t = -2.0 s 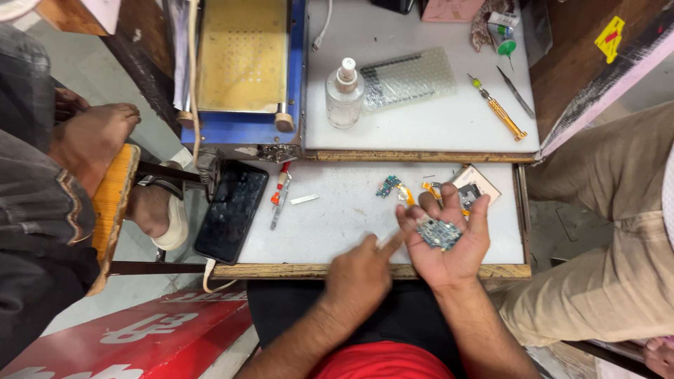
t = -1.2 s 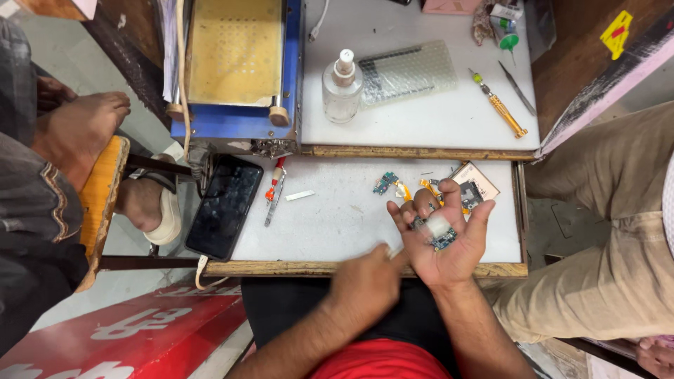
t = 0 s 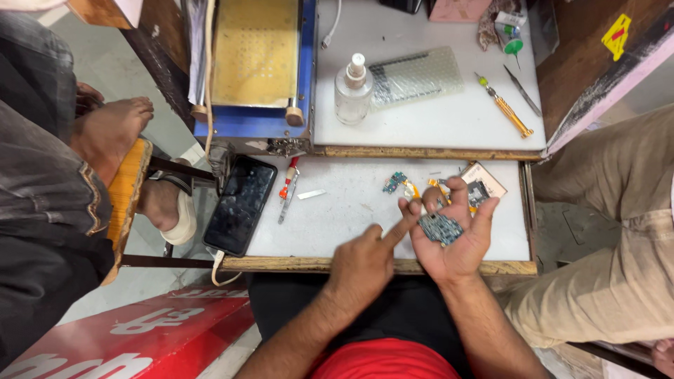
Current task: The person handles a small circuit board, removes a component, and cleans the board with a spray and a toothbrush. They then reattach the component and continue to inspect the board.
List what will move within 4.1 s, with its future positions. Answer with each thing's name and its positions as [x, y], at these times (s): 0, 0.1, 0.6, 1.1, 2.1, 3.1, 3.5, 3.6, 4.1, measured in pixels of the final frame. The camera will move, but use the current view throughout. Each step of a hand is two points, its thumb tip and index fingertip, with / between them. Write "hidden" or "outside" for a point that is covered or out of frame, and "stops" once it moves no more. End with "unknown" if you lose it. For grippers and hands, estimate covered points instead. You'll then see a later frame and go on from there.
small blue phone circuit board: [441, 228] [442, 225] [435, 228] [443, 227] [423, 227] [452, 226] [449, 227] [452, 228] [446, 223]
white toothbrush: [386, 234] [406, 247] [386, 235] [408, 255] [393, 218] [403, 238] [411, 253] [409, 243] [427, 263]
left hand: [397, 261]/[420, 235] [397, 263]/[418, 240] [390, 262]/[415, 234] [393, 263]/[426, 236] [411, 235]/[412, 226] [413, 260]/[440, 224] [410, 267]/[427, 242] [411, 265]/[429, 239] [419, 269]/[441, 232]
right hand: [502, 196]/[454, 185] [501, 196]/[454, 183] [493, 197]/[448, 190] [498, 196]/[453, 190] [481, 205]/[438, 186] [467, 217]/[481, 198] [474, 204]/[479, 193] [489, 199]/[480, 190] [512, 210]/[479, 182]

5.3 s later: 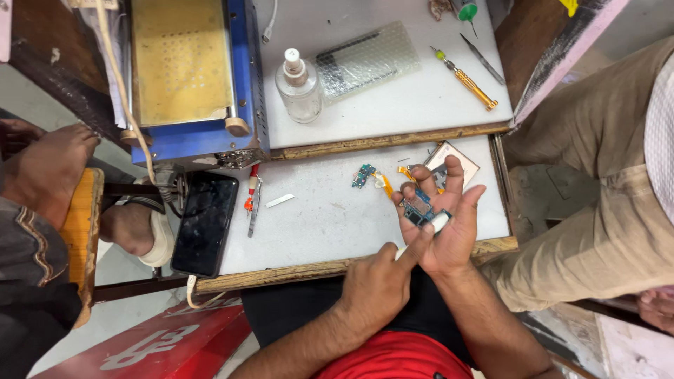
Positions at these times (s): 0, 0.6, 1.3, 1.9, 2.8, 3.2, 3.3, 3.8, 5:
small blue phone circuit board: [423, 211] [426, 217] [380, 202] [386, 209] [408, 205] [403, 205] [408, 199] [398, 212] [392, 202]
white toothbrush: [405, 248] [389, 233] [353, 216] [345, 190] [374, 225] [373, 219] [380, 240] [372, 231] [355, 220]
left hand: [398, 256]/[420, 216] [397, 254]/[410, 217] [376, 224]/[373, 222] [352, 210]/[345, 177] [374, 249]/[388, 200] [376, 249]/[386, 200] [376, 252]/[387, 202] [374, 257]/[384, 208] [349, 240]/[370, 200]
right hand: [486, 187]/[449, 162] [481, 187]/[448, 163] [407, 200]/[389, 172] [406, 188]/[369, 185] [409, 204]/[393, 174] [406, 203]/[393, 173] [408, 201]/[397, 169] [402, 209]/[391, 177] [385, 208]/[377, 179]

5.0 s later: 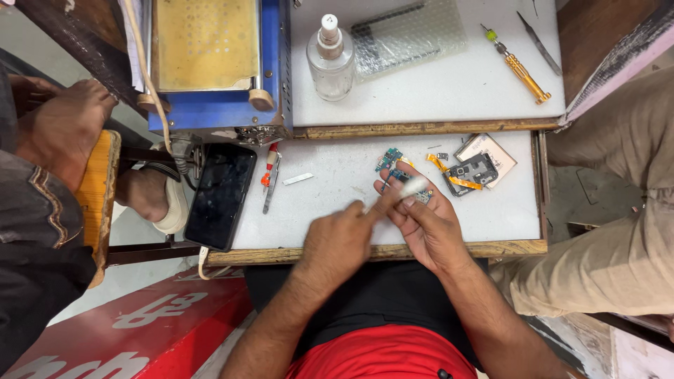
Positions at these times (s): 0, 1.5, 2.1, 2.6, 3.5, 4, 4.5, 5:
white toothbrush: [374, 206] [371, 202] [364, 206] [367, 202] [347, 207] [368, 212] [376, 209] [376, 219]
left hand: [366, 226]/[392, 187] [370, 212]/[355, 219] [368, 210]/[353, 215] [368, 209]/[351, 213] [348, 220]/[346, 185] [366, 228]/[386, 192] [366, 235]/[390, 196] [369, 240]/[394, 201]
right hand: [407, 197]/[401, 165] [413, 190]/[398, 175] [419, 185]/[403, 170] [420, 187]/[405, 172] [425, 187]/[404, 166] [416, 187]/[413, 156] [416, 190]/[411, 161] [419, 195]/[414, 167]

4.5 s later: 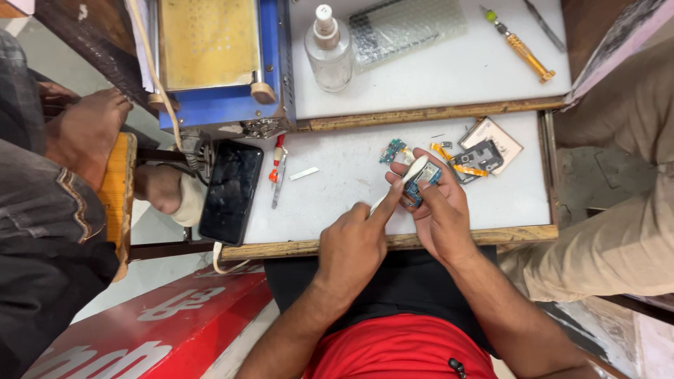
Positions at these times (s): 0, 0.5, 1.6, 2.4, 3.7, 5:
small blue phone circuit board: [421, 183] [423, 188] [422, 189] [425, 195] [411, 198] [411, 200]
white toothbrush: [383, 200] [384, 209] [397, 197] [394, 209] [379, 185] [375, 186]
left hand: [375, 226]/[397, 186] [378, 231]/[401, 191] [415, 218]/[397, 180] [417, 222]/[401, 182] [389, 197]/[397, 199] [380, 195]/[392, 205]
right hand: [423, 180]/[418, 151] [427, 185]/[421, 156] [452, 178]/[427, 151] [456, 190]/[431, 160] [428, 208]/[421, 167] [425, 211]/[422, 177]

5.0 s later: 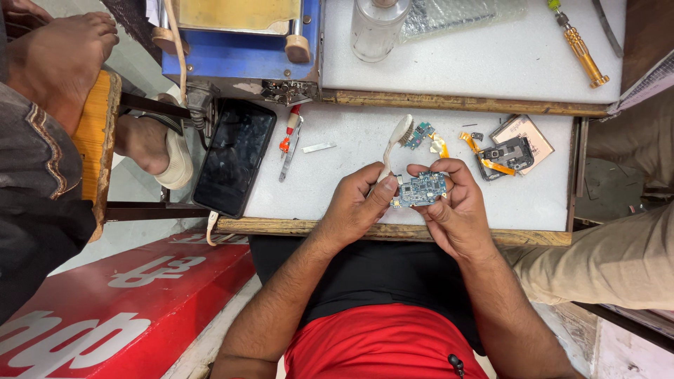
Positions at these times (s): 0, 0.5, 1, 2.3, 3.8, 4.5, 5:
small blue phone circuit board: [421, 189] [409, 190] [411, 191] [446, 166] [433, 171] [439, 176] [438, 173]
white toothbrush: [384, 171] [367, 167] [378, 175] [408, 191] [336, 171] stops
small flat silver blade: [319, 146] [319, 146] [319, 146] [319, 146] hidden [416, 188] [415, 188]
left hand: [392, 180]/[399, 193] [386, 177]/[387, 187] [400, 181]/[392, 181] [404, 222]/[434, 181] [324, 155]/[324, 139] [405, 194]/[411, 178] [409, 194]/[410, 181]
right hand: [436, 203]/[435, 167] [419, 208]/[429, 172] [406, 199]/[408, 174] [457, 171]/[455, 141] [429, 180]/[428, 166] [433, 185]/[434, 173] [431, 187]/[433, 171]

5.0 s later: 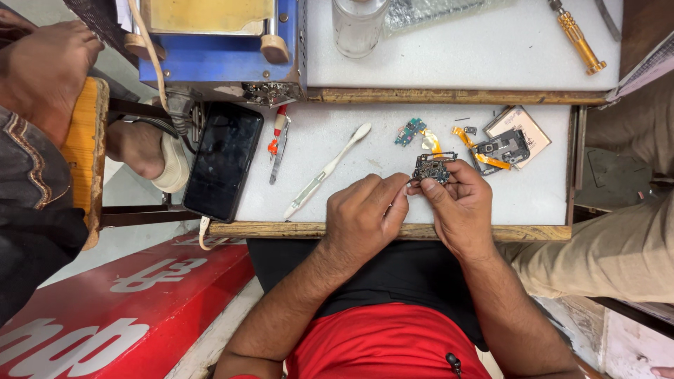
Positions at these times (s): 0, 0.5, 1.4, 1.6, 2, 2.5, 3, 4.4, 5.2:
small blue phone circuit board: [434, 168] [435, 173] [440, 183] [443, 173] [433, 154] [426, 152] [466, 148] [420, 180] [445, 181]
small flat silver blade: [408, 185] [397, 198] [397, 207] [402, 200] hidden hidden hidden [390, 172] [402, 183]
left hand: [404, 191]/[404, 177] [409, 190]/[409, 182] [415, 199]/[418, 192] [413, 193]/[413, 182] [372, 179]/[388, 157] [412, 171]/[415, 157] [397, 160]/[395, 150] [395, 174]/[399, 162] [411, 183]/[410, 172]
right hand: [427, 183]/[429, 166] [428, 184]/[428, 172] [436, 195]/[432, 187] [439, 183]/[432, 170] [442, 164]/[434, 137] [439, 166]/[430, 133] [472, 163]/[480, 128] [412, 184]/[417, 169] [432, 184]/[438, 171]

